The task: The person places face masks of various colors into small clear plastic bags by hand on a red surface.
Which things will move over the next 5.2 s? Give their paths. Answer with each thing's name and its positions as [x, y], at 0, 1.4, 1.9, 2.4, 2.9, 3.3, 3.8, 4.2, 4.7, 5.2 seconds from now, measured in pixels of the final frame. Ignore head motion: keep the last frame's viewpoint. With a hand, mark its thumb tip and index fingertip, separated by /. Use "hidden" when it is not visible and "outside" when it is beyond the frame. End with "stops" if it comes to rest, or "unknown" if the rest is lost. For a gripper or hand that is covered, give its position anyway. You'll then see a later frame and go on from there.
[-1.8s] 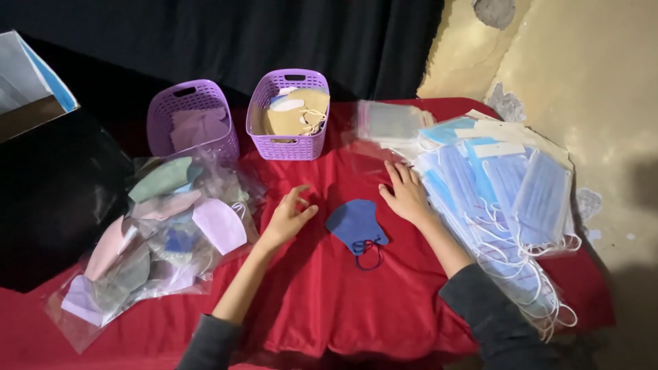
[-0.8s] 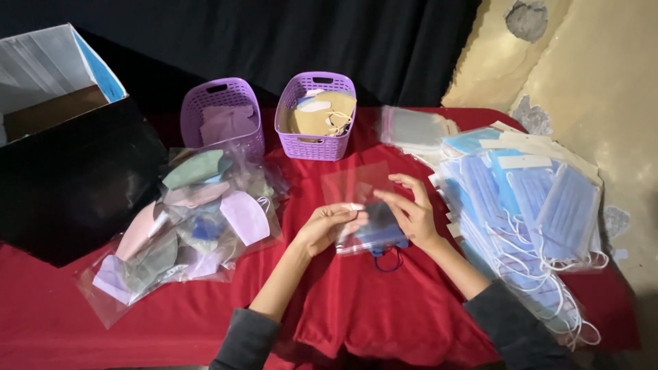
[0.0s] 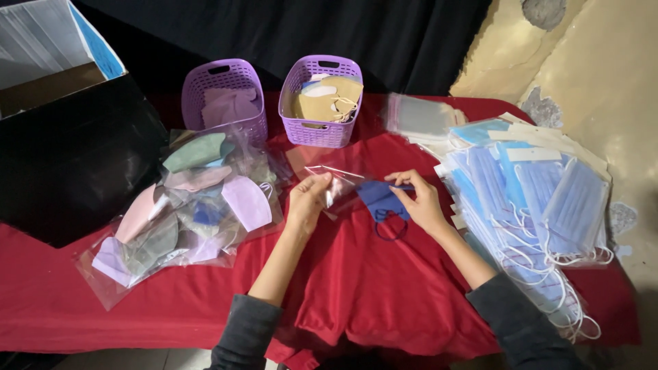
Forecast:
dark blue fabric mask: [382, 198] [376, 212] [380, 207] [375, 209] [368, 202] [369, 202] [368, 199] [361, 200] [363, 192] [364, 187]
small clear plastic bag: [329, 177] [332, 173] [337, 172] [346, 176] [338, 176] [339, 178] [337, 178] [347, 181] [350, 182] [358, 186]
left hand: [332, 175]/[332, 177] [336, 175]/[336, 173] [347, 183]/[345, 172] [362, 201]/[355, 183] [353, 194]/[346, 182] [352, 194]/[346, 184] [357, 191]/[349, 177] [373, 203]/[363, 194] [362, 186]/[363, 193] [369, 196]/[368, 204]
right hand: [389, 187]/[396, 186] [374, 209]/[372, 194] [378, 202]/[376, 189] [375, 206]/[379, 189] [527, 119]/[475, 94] [594, 138]/[536, 120] [378, 201]/[379, 187] [374, 203]/[376, 194] [378, 196]/[378, 191] [381, 196]/[384, 194]

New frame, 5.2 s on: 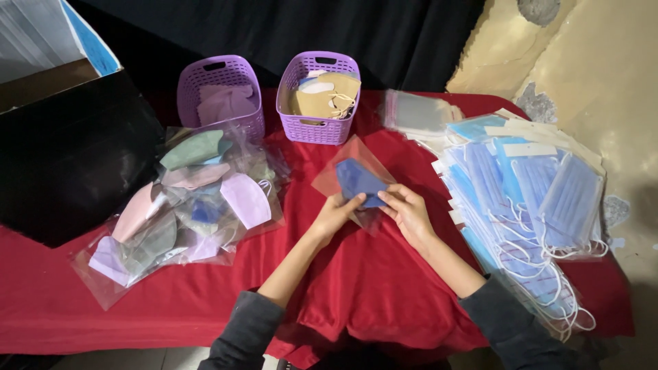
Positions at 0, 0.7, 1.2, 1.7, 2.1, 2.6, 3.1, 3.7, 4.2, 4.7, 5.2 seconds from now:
dark blue fabric mask: [361, 183] [238, 125] [191, 144] stops
small clear plastic bag: [356, 182] [245, 127] [196, 145] stops
small clear plastic bag: hidden hidden hidden hidden hidden [420, 112] [364, 193] [350, 182] [353, 185] [386, 164] [359, 189]
left hand: [367, 192]/[365, 201] [260, 124]/[274, 144] [240, 117]/[264, 122] [339, 189]/[348, 184] [344, 189]/[353, 186] [343, 190]/[354, 188] [324, 165]/[360, 190] [347, 192]/[347, 195] [361, 196]/[352, 200] [371, 203]/[373, 208] [358, 187]/[361, 184]
right hand: [379, 192]/[381, 190] [388, 189]/[380, 185] [385, 193]/[378, 188] [403, 152]/[395, 147] [410, 134]/[407, 127] [403, 135]/[408, 138] [374, 219]/[368, 217] [380, 212]/[376, 202] [366, 221]/[368, 216] [397, 189]/[403, 189] [377, 207]/[380, 201]

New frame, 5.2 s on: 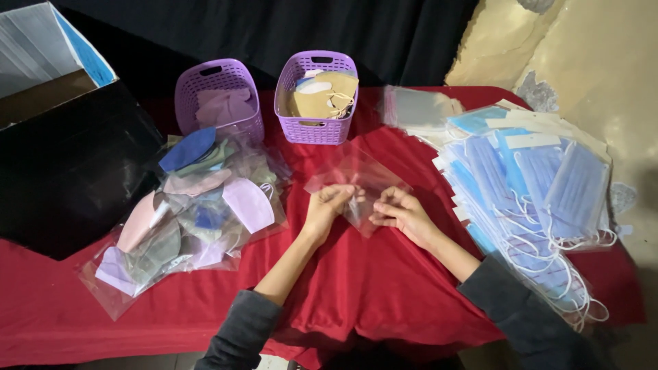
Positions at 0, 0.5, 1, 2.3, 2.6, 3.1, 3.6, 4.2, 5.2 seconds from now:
small clear plastic bag: [358, 188] [341, 184] [337, 184] [343, 189] [347, 189] [342, 189] stops
tan fabric mask: [313, 104] [313, 104] [312, 103] [415, 153] [419, 189] [426, 196] [414, 189] [420, 201] [413, 205]
left hand: [356, 187]/[359, 183] [340, 183]/[342, 177] [341, 181]/[343, 181] [342, 183]/[343, 181] stops
right hand: [377, 205]/[380, 200] [367, 133]/[363, 127] [318, 108]/[316, 92] [416, 152]/[418, 154] [426, 195]/[426, 189] [437, 193]/[427, 186] [423, 202]/[413, 185] [446, 205]/[423, 196] [426, 200]/[420, 195]

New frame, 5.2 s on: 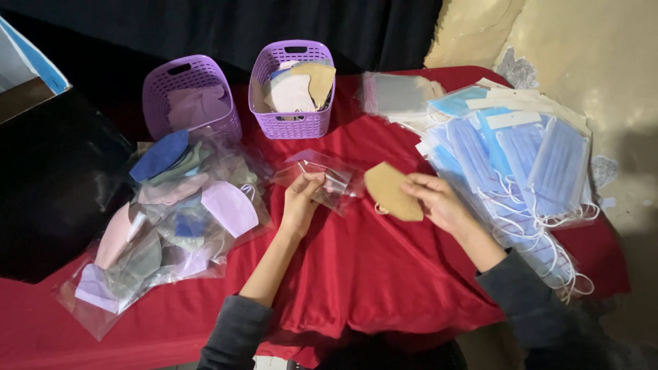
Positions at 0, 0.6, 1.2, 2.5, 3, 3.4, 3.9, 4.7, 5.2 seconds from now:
small clear plastic bag: [319, 180] [327, 175] [334, 171] [355, 180] [357, 182] [354, 182] [164, 148] [188, 153] [188, 153]
tan fabric mask: [393, 191] [383, 201] [383, 201] [362, 197] [362, 186] [356, 183] [155, 149] [185, 153] [185, 153]
left hand: [322, 177]/[323, 175] [331, 179]/[332, 181] [335, 184]/[336, 167] [369, 209]/[364, 192] [360, 199]/[361, 185] [364, 206]/[363, 200] [184, 160]/[187, 158] [281, 166]/[295, 164] [288, 173]/[302, 168]
right hand: [405, 185]/[400, 180] [391, 196]/[387, 188] [393, 194]/[387, 187] [385, 195]/[381, 193] [384, 196]/[382, 194] [390, 193]/[384, 187] [392, 191]/[380, 184] [385, 185]/[377, 180] [388, 119]/[386, 107]

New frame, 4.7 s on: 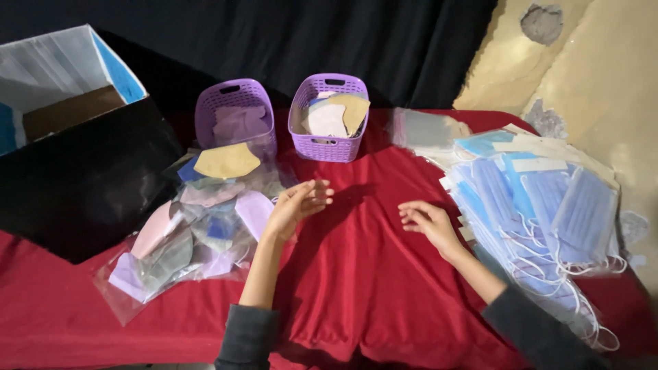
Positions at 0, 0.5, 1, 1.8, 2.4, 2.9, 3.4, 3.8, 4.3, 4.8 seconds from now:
small clear plastic bag: hidden hidden [423, 132] [395, 152] [349, 194] [339, 195] [335, 171] [328, 199] [329, 190] [329, 193]
pale pink fabric mask: [327, 120] [327, 120] [327, 120] [327, 120] [327, 120] [327, 120] [327, 120] [327, 120] [328, 117] [340, 107]
left hand: [313, 182]/[325, 182] [318, 189]/[331, 186] [325, 190]/[337, 188] [337, 193]/[325, 168] [336, 191]/[334, 191] [350, 197]/[342, 193] [303, 171]/[322, 195] [318, 187]/[324, 178] [313, 181]/[316, 176] [314, 181]/[317, 177]
right hand: [408, 212]/[400, 207] [416, 150]/[414, 139] [413, 152]/[419, 150] [406, 128]/[404, 132] [361, 163]/[359, 164] [346, 198]/[334, 177] [361, 165]/[360, 162] [331, 198]/[328, 187] [333, 121]/[353, 91] [340, 110]/[342, 105]

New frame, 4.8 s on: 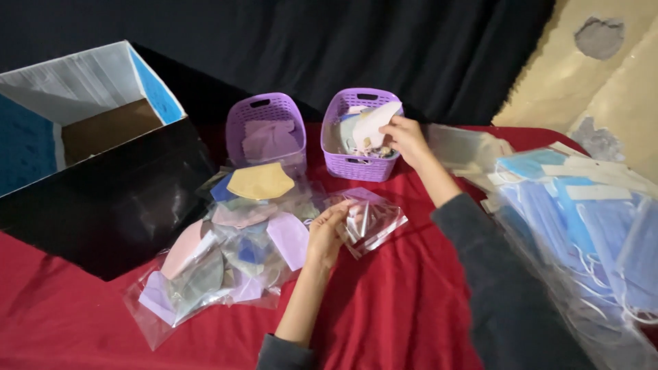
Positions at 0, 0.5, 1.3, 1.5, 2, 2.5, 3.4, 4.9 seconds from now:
small clear plastic bag: [366, 219] [368, 219] [367, 220] [373, 220] [376, 218] [396, 214] [410, 227] [255, 193]
pale pink fabric mask: [374, 125] [461, 217] [442, 240] [436, 239] [425, 271] [430, 253] [416, 237] [246, 193]
left hand: [351, 206]/[353, 201] [350, 205]/[354, 198] [345, 209]/[347, 204] [357, 209]/[359, 204] [358, 205]/[359, 196] [393, 225]/[397, 211] [419, 253]/[411, 227] [268, 184]/[272, 177]
right hand: [375, 129]/[378, 124] [462, 232]/[466, 217] [458, 235]/[461, 228] [444, 239]/[454, 220] [437, 268]/[433, 255] [440, 251]/[437, 240] [433, 255]/[430, 249] [444, 254]/[427, 244]

